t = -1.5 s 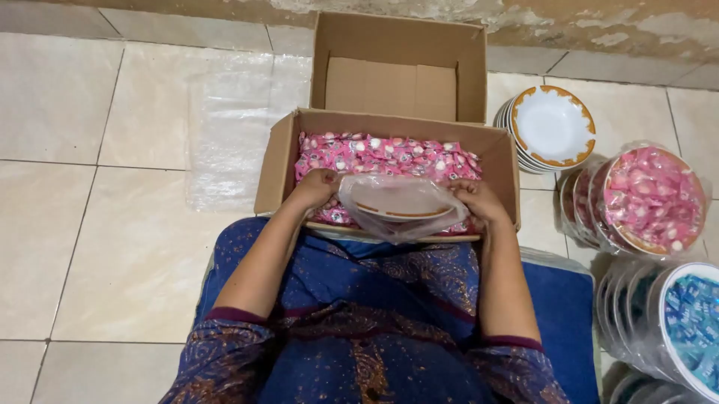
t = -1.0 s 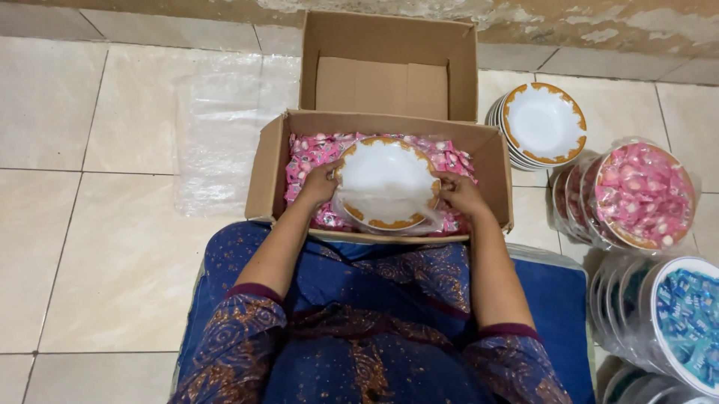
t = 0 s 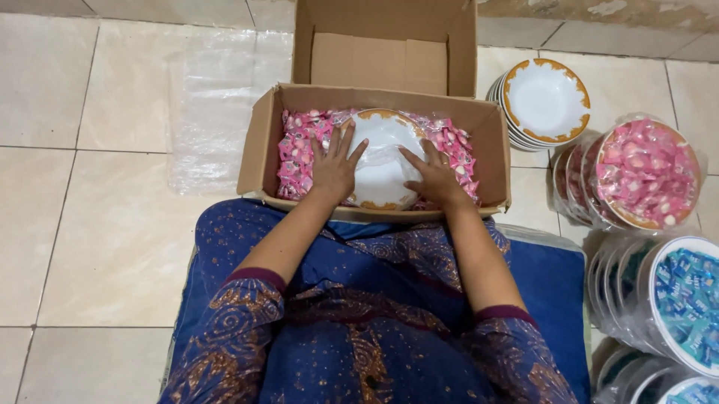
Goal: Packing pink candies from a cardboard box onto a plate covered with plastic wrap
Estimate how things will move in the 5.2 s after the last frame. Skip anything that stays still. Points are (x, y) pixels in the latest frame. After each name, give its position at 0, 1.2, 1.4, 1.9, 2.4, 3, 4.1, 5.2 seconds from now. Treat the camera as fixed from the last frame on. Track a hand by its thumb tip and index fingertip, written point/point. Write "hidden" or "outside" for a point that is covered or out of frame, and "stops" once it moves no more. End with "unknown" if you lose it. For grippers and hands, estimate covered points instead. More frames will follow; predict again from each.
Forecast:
handful of pink candies: hidden hidden hidden (302, 146) (329, 144) (384, 180) (374, 182) hidden
handful of pink candies: hidden hidden hidden (472, 165) (460, 166) (412, 172) (388, 183) hidden
handful of pink candies: hidden hidden hidden hidden hidden hidden (453, 173) (409, 172)
left hand: (349, 171)/(365, 142) (305, 169)/(305, 161) (309, 170)/(307, 153) (310, 162)/(309, 144) (334, 159)/(333, 139) (374, 183)/(378, 157) (307, 174)/(311, 165) (371, 182)/(378, 165)
right hand: (403, 185)/(398, 149) (455, 193)/(456, 184) (461, 183)/(461, 173) (462, 168)/(461, 153) (465, 157)/(461, 147) (424, 181)/(408, 151) (444, 178)/(445, 167) (423, 182)/(416, 157)

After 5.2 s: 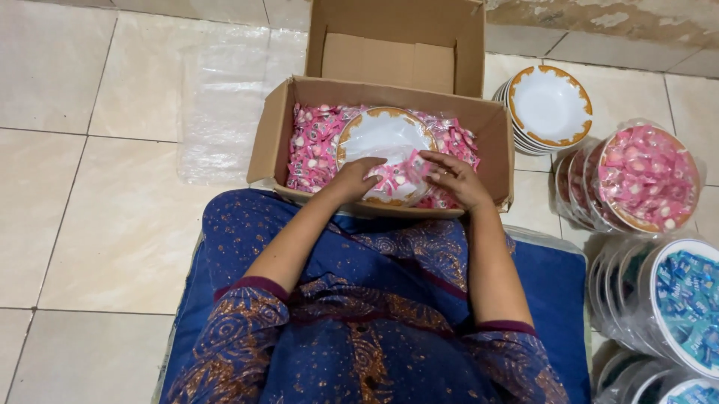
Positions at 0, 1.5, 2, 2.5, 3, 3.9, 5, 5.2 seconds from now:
handful of pink candies: hidden hidden (476, 162) (479, 160) (416, 170) hidden hidden hidden
left hand: (379, 176)/(385, 160) (306, 161)/(306, 157) (313, 180)/(315, 173) (311, 172)/(310, 167) (321, 149)/(322, 140) (388, 175)/(393, 153) (312, 168)/(313, 167) (315, 167)/(314, 155)
right hand: (430, 175)/(424, 152) (455, 178)/(459, 166) (467, 163)/(469, 154) (472, 159)/(477, 154) (416, 172)/(413, 153) (414, 181)/(409, 153) (461, 187)/(458, 178) (450, 187)/(459, 176)

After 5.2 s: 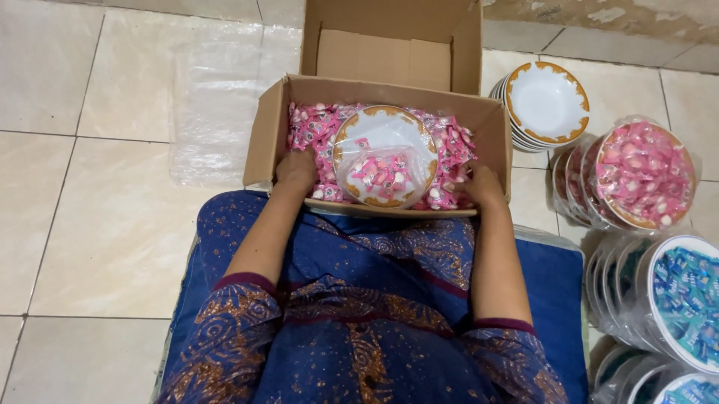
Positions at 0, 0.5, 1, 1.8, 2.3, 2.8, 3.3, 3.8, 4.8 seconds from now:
handful of pink candies: (462, 174) (453, 161) (410, 169) hidden hidden hidden hidden hidden hidden
handful of pink candies: hidden hidden hidden hidden hidden (465, 172) (414, 169) (405, 171) hidden
left hand: (312, 169)/(310, 157) (325, 163)/(318, 151) (356, 171)/(360, 153) (327, 182)/(325, 161) (311, 170)/(314, 154) (307, 156)/(313, 134) (323, 148)/(321, 136) (380, 180)/(384, 162) (313, 176)/(321, 168)
right hand: (449, 188)/(457, 177) (447, 167)/(446, 151) (414, 173)/(404, 160) (430, 205)/(434, 183) (462, 181)/(451, 173) (457, 185)/(448, 167) (408, 174)/(402, 160) (412, 172)/(402, 154) (450, 196)/(442, 190)

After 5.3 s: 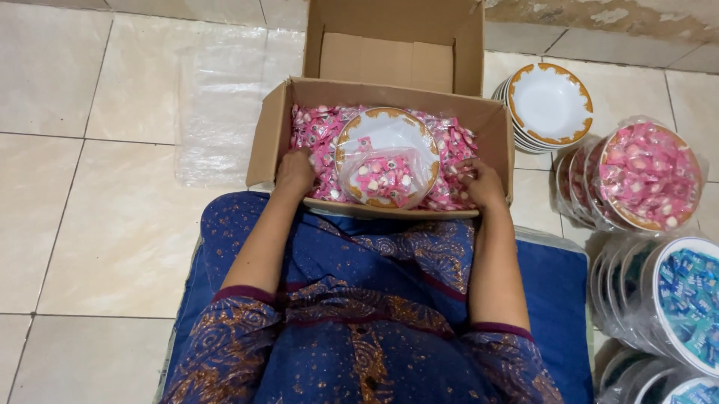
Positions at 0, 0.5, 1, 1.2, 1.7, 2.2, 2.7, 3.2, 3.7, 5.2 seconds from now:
handful of pink candies: hidden (310, 146) (380, 172) hidden hidden hidden hidden hidden hidden hidden
handful of pink candies: (464, 169) (473, 162) (397, 178) hidden hidden hidden hidden hidden hidden hidden
left hand: (307, 168)/(311, 157) (318, 152)/(315, 139) (381, 187)/(382, 159) (365, 181)/(377, 152) (364, 182)/(372, 147) (364, 182)/(371, 147) (362, 181)/(373, 147) (357, 172)/(373, 147) (322, 190)/(324, 168) (317, 164)/(321, 151)
right hand: (454, 181)/(450, 168) (466, 161)/(468, 151) (397, 193)/(389, 165) (396, 192)/(389, 174) (374, 194)/(365, 161) (370, 206)/(365, 190) (376, 194)/(376, 186) (405, 169)/(392, 162) (435, 199)/(436, 179) (467, 160)/(473, 152)

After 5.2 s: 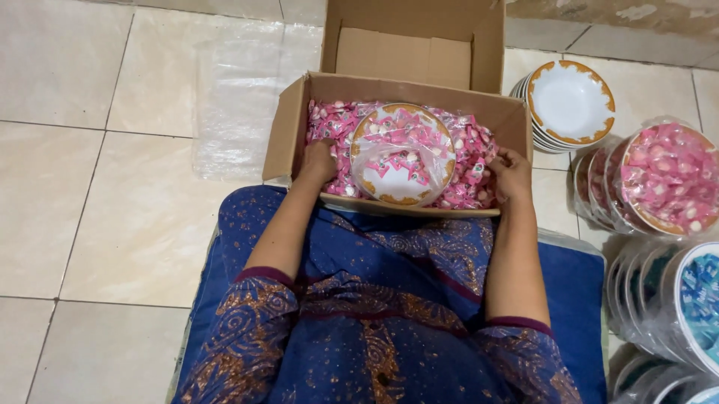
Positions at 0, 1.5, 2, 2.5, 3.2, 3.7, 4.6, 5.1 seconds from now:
handful of pink candies: (493, 160) (436, 161) hidden hidden hidden hidden hidden hidden
handful of pink candies: hidden hidden hidden hidden (329, 149) (379, 159) hidden hidden
handful of pink candies: hidden hidden hidden (472, 175) (485, 167) (459, 159) hidden hidden
left hand: (332, 159)/(336, 146) (381, 159)/(393, 149) (335, 198)/(340, 179) (329, 170)/(334, 154) (333, 159)/(330, 145) (382, 172)/(382, 152) (341, 154)/(340, 137) (334, 190)/(342, 184)
right hand: (484, 157)/(490, 150) (437, 160)/(431, 149) (451, 210)/(451, 193) (463, 186)/(467, 173) (472, 180)/(478, 160) (450, 160)/(459, 142) (469, 181)/(465, 166) (468, 198)/(461, 190)

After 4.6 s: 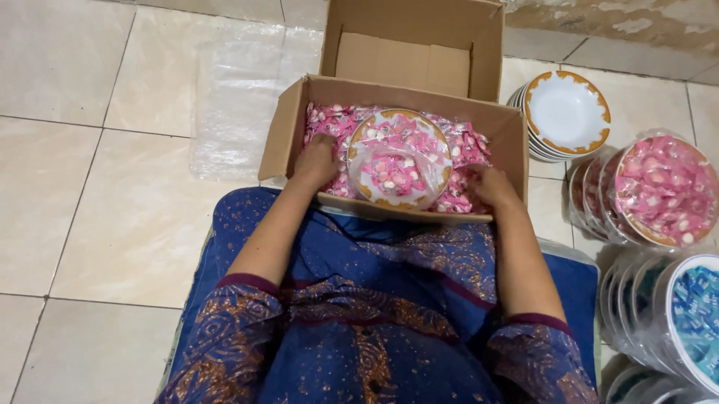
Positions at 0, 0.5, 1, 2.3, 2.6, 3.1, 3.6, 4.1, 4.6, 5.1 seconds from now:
handful of pink candies: hidden hidden (476, 176) (413, 172) hidden hidden hidden hidden hidden hidden
handful of pink candies: hidden hidden hidden hidden hidden hidden (473, 175) (475, 171) (466, 175) (394, 176)
left hand: (337, 158)/(337, 141) (330, 194)/(338, 188) (323, 171)/(327, 164) (376, 176)/(386, 150) (349, 151)/(352, 142) (331, 187)/(331, 183) (326, 178)/(328, 173) (336, 160)/(341, 150) (389, 185)/(397, 171) (372, 175)/(380, 159)
right hand: (464, 188)/(460, 173) (463, 205)/(456, 197) (465, 175)/(471, 165) (406, 181)/(407, 163) (455, 169)/(456, 156) (455, 209)/(451, 199) (466, 181)/(463, 172) (476, 167)/(480, 156) (464, 169)/(466, 154) (398, 189)/(387, 180)

